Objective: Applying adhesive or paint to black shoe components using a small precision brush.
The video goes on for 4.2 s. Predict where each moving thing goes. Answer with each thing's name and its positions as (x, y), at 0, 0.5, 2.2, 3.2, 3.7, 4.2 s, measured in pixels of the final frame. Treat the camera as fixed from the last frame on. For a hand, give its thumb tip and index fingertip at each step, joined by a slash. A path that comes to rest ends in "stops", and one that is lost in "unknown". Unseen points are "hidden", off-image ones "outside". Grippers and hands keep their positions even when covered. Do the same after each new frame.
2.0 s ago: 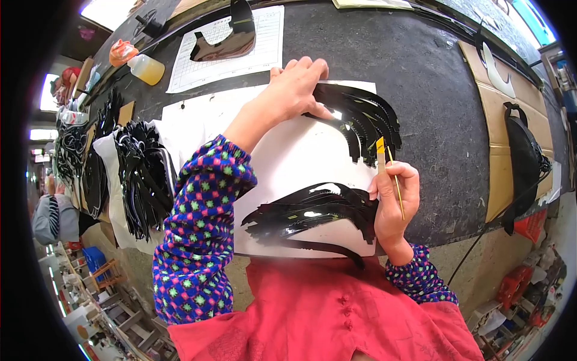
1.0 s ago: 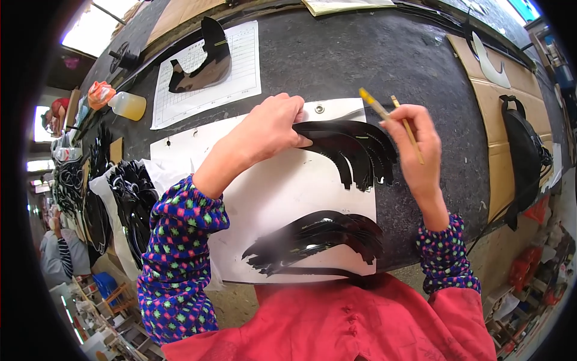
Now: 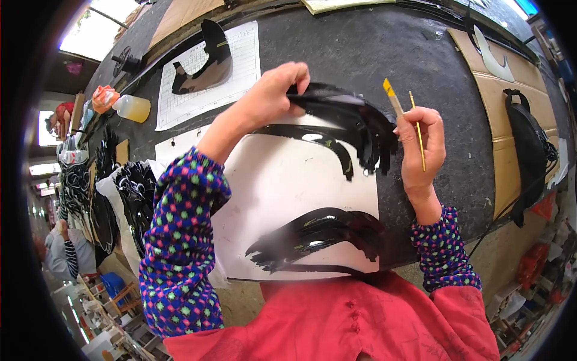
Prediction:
flat template strip with yellow tips: (395, 101) (387, 95) (342, 152) (315, 203) (286, 175) (274, 187)
thin gold marking stick: (418, 132) (416, 127) (380, 183) (343, 213) (324, 174) (305, 182)
bunch of curved glossy black strips: (359, 110) (355, 107) (340, 90) stops
curved glossy black strip: hidden hidden (293, 198) (293, 198) (288, 190) (269, 188)
left hand: (299, 113)/(294, 90) (282, 98)/(280, 83) (275, 246)/(265, 232) (300, 256)/(302, 241) (308, 215)/(285, 191) (293, 215)/(273, 195)
right hand: (400, 120)/(404, 118) (394, 115)/(398, 112) (361, 164)/(359, 161) (332, 209)/(327, 206) (305, 175)/(302, 171) (291, 185)/(288, 181)

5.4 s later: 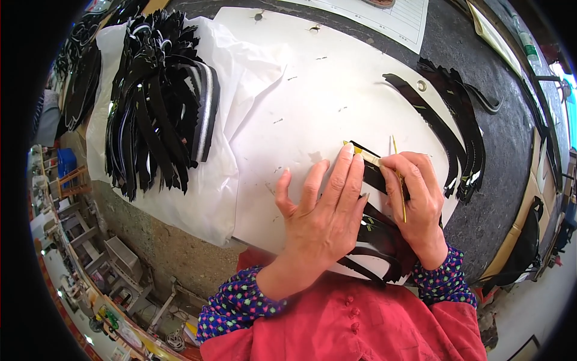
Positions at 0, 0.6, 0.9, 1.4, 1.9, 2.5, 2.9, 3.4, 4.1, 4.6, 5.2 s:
flat template strip with yellow tips: (368, 157) (368, 158) (368, 158) (367, 158) (367, 158) (378, 159) (377, 158) (376, 158) (367, 150) (366, 150) (383, 136)
thin gold marking stick: (400, 180) (399, 182) (397, 182) (397, 183) (396, 182) (424, 143) (416, 177) (416, 175) (404, 152) (404, 152) (412, 165)
left hand: (358, 198)/(355, 161) (364, 204)/(352, 160) (360, 204)/(353, 158) (349, 204)/(351, 158) (348, 198)/(363, 162) stops
right hand: (387, 170)/(388, 156) (383, 171)/(387, 158) (382, 172)/(386, 160) (381, 172)/(386, 161) (382, 172)/(386, 161) (402, 134)/(383, 143) (398, 168)/(403, 157) (399, 169)/(402, 157) (375, 146)/(369, 146) (376, 145)/(369, 149) (399, 154)/(400, 145)

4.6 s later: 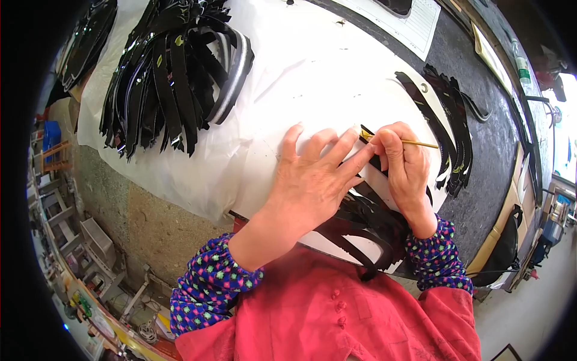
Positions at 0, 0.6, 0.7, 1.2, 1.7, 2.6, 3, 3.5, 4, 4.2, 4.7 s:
flat template strip with yellow tips: (370, 138) (386, 128) (391, 125) (397, 146) (395, 153) (403, 159) (398, 159) stops
thin gold marking stick: (406, 142) (409, 156) (411, 154) (418, 176) (417, 171) (424, 184) (420, 184) (419, 184) (422, 185) (423, 193) (418, 196)
curved glossy black strip: (368, 130) (368, 130) (368, 130) (368, 130) (417, 128) (426, 116) stops
curved glossy black strip: hidden hidden hidden hidden (395, 145) (405, 131) stops
curved glossy black strip: hidden hidden hidden hidden (386, 170) (400, 166) (401, 158) stops
left hand: (353, 176)/(370, 145) (348, 175)/(366, 148) (348, 178)/(364, 154) (358, 185)/(378, 165) (365, 199)/(380, 171) (379, 195)/(389, 168) (376, 195)/(386, 170) (376, 193)/(386, 169) (380, 188)/(388, 169) (375, 190)/(388, 166) (369, 190)/(399, 164)
right hand: (381, 133)/(373, 136) (398, 145)/(401, 136) (403, 143)/(406, 134) (406, 163)/(410, 156) (407, 169)/(412, 162) (411, 172)/(417, 168) (407, 173)/(416, 166) (405, 172)/(415, 165) (408, 173)/(418, 166) (413, 180)/(421, 173) (409, 184)/(417, 177)

